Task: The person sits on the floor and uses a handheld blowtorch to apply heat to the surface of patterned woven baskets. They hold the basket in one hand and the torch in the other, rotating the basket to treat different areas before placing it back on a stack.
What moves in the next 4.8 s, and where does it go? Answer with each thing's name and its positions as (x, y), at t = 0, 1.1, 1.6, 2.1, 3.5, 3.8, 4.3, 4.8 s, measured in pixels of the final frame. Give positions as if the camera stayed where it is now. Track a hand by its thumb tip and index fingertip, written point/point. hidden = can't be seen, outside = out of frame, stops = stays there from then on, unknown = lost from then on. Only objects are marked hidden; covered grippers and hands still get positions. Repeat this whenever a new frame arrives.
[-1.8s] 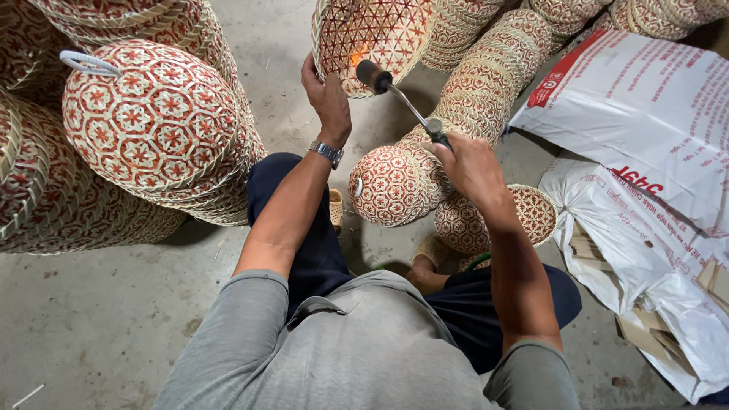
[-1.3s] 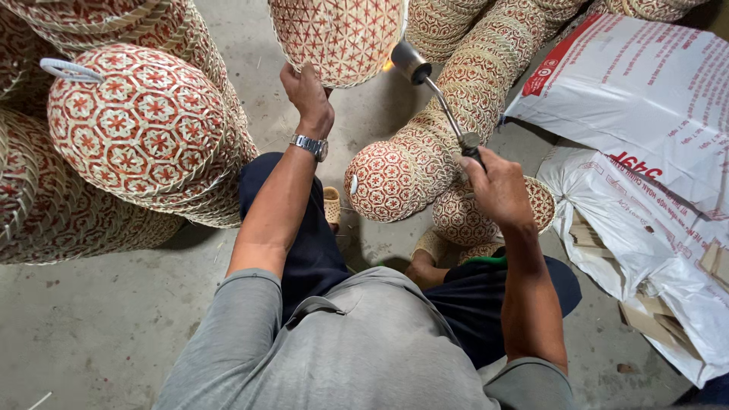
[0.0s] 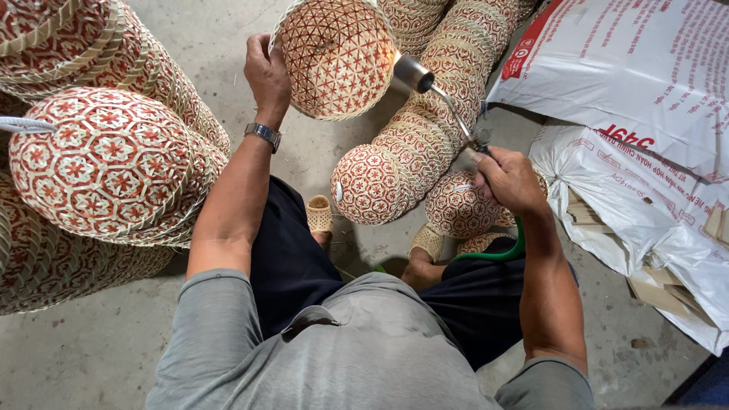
handheld blowtorch: (459, 122) (473, 121) (465, 127) (452, 125) (456, 112) (439, 123) (464, 104) (466, 102)
red-patterned woven basket: (335, 57) (338, 50) (348, 71) (351, 82) (319, 79) (316, 74) (313, 68) (310, 59)
left hand: (276, 38)/(273, 40) (307, 4)/outside (334, 35)/(334, 13) (346, 72)/(344, 48) (287, 45)/(294, 47) (288, 43)/(294, 44) (244, 37)/(259, 40) (232, 41)/(253, 37)
right hand: (473, 155)/(473, 177) (495, 157)/(495, 184) (488, 162)/(491, 188) (471, 160)/(474, 183) (484, 141)/(487, 164) (474, 151)/(476, 172) (493, 137)/(494, 162) (493, 137)/(496, 161)

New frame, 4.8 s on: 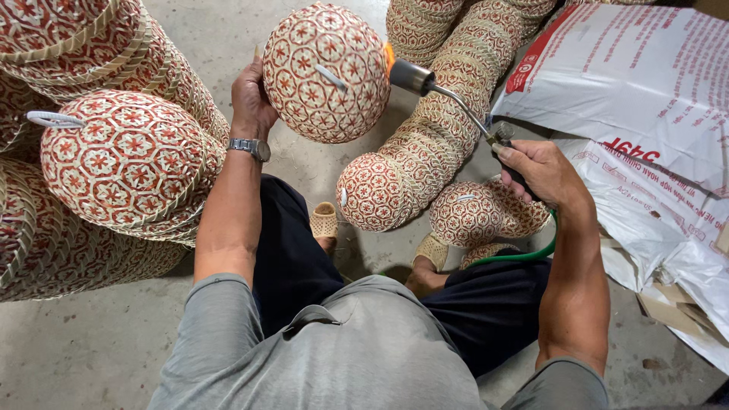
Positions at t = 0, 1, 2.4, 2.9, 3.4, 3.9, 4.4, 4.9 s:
handheld blowtorch: (474, 117) (466, 124) (465, 106) (456, 121) (434, 100) (444, 113) (449, 128) (481, 90)
red-patterned woven basket: (326, 73) (319, 54) (330, 61) (327, 57) (340, 70) (327, 64) (322, 56) (285, 54)
left hand: (254, 55)/(274, 51) (252, 46)/(265, 42) (272, 55)/(285, 54) (281, 53)/(292, 50) (312, 69)/(317, 62) (285, 75)/(287, 67) (264, 64)/(273, 55) (217, 78)/(206, 53)
right hand: (500, 152)/(502, 176) (492, 158)/(488, 178) (493, 137)/(500, 162) (485, 146)/(492, 169) (462, 132)/(467, 152) (469, 151)/(471, 166) (481, 151)/(486, 172) (491, 130)/(489, 148)

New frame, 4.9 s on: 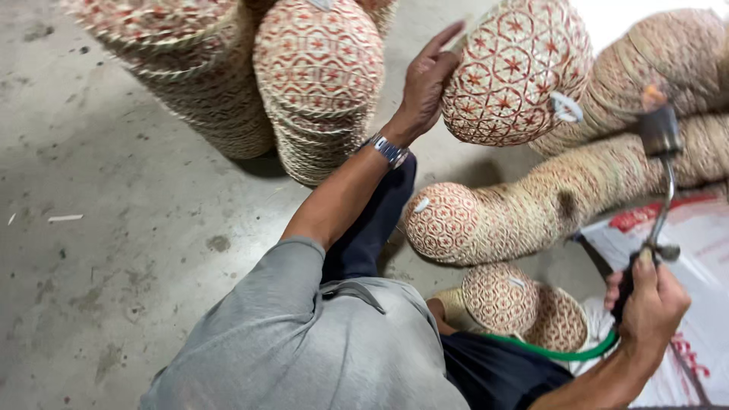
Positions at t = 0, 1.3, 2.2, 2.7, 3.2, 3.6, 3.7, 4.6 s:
handheld blowtorch: (661, 219) (607, 226) (634, 239) (621, 241) (600, 213) (595, 200) (598, 203) (558, 232)
red-patterned woven basket: (516, 73) (324, 22) (326, 31) stops
red-patterned woven basket: (442, 221) (442, 221) (437, 213) (443, 210) (482, 126) (482, 107) (482, 100) (469, 96)
left hand: (452, 54)/(455, 29) (350, 39)/outside (443, 202)/(426, 196) (442, 166)/(433, 172) (462, 105)/(461, 119) (472, 73)/(477, 82) (474, 65)/(476, 74) (458, 52)/(467, 51)
right hand: (642, 256)/(624, 269) (595, 259)/(583, 271) (604, 260)/(596, 270) (574, 263)/(577, 270) (559, 246)/(560, 245) (583, 241)/(574, 252) (589, 244)/(579, 259) (577, 274)/(577, 301)

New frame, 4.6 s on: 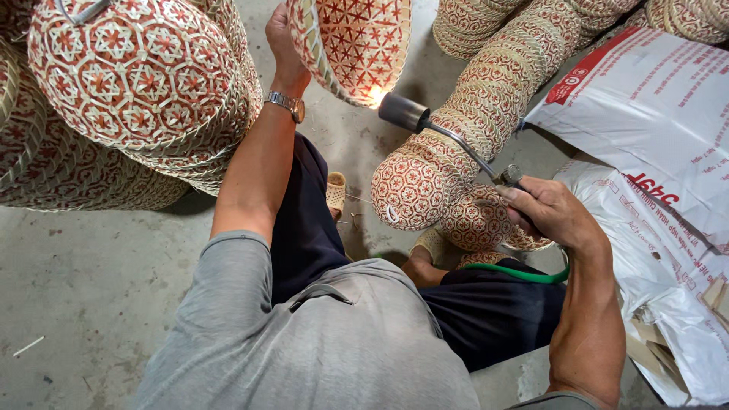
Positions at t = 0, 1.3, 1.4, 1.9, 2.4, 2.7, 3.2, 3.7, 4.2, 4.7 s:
handheld blowtorch: (474, 156) (493, 79) (483, 82) (446, 86) (444, 107) (482, 100) (446, 117) (490, 75) (485, 148) (501, 102)
red-patterned woven basket: (350, 40) (366, 45) (366, 44) (370, 39) (373, 46) (366, 43) (372, 47) (370, 32) (365, 35) (373, 63)
left hand: (300, 7)/(309, 2) (317, 13)/(328, 24) (326, 20)/(332, 23) (327, 22)/(337, 20) (321, 11)/(332, 27) (313, 7)/(324, 19) (322, 25)/(337, 26) (318, 31)/(340, 21) (320, 29)/(325, 44) (332, 29)/(337, 46)
right hand: (505, 190)/(516, 213) (505, 120)/(508, 148) (498, 121)/(501, 150) (462, 120)/(470, 138) (461, 141)/(467, 159) (491, 133)/(507, 149) (473, 148)/(482, 171) (497, 119)/(506, 146) (517, 183)/(518, 199) (518, 140)/(525, 168)

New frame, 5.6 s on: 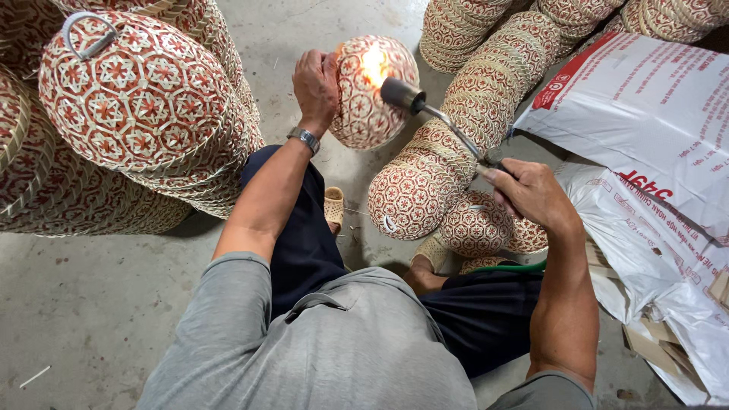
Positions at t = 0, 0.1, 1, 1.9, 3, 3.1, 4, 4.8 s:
handheld blowtorch: (465, 139) (472, 124) (498, 112) (452, 136) (464, 131) (450, 133) (506, 131) (487, 126)
red-patterned woven basket: (371, 92) (368, 92) (444, 159) (384, 59) (360, 32) (360, 29) (363, 49) (370, 75)
left hand: (333, 53)/(327, 64) (337, 59)/(333, 68) (429, 117)/(438, 94) (344, 63)/(355, 67) (296, 29)/(306, 33) (296, 26)/(305, 30) (292, 25)/(300, 32) (330, 39)/(334, 52)
right hand: (487, 169)/(494, 189) (488, 162)/(496, 184) (482, 168)/(489, 168) (469, 171)/(471, 186) (475, 172)/(476, 196) (472, 177)/(476, 202) (525, 173)/(516, 194) (510, 161)/(510, 185)

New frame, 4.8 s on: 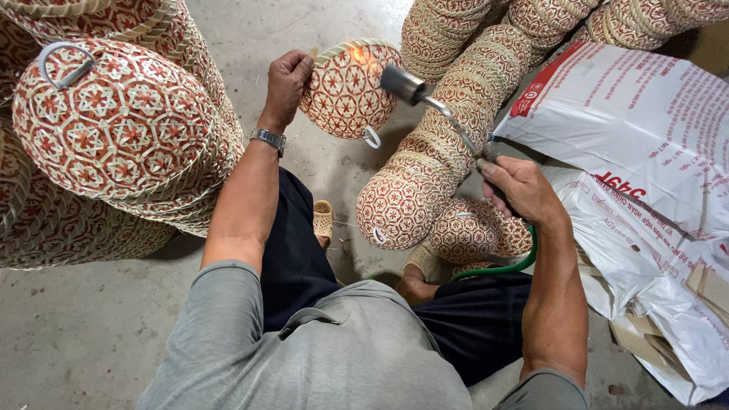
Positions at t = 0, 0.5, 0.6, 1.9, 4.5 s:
handheld blowtorch: (462, 133) (463, 150) (478, 125) (442, 138) hidden
red-patterned woven basket: (350, 89) (348, 54) (352, 68) (57, 95) (68, 84)
left hand: (310, 56)/(314, 68) (285, 49)/(297, 50) (299, 55)/(308, 59) outside (207, 101)/(89, 54)
right hand: (486, 165)/(488, 187) (483, 180)/(479, 199) (492, 161)/(487, 178) (456, 172)/(456, 187) (368, 139)/(373, 153)

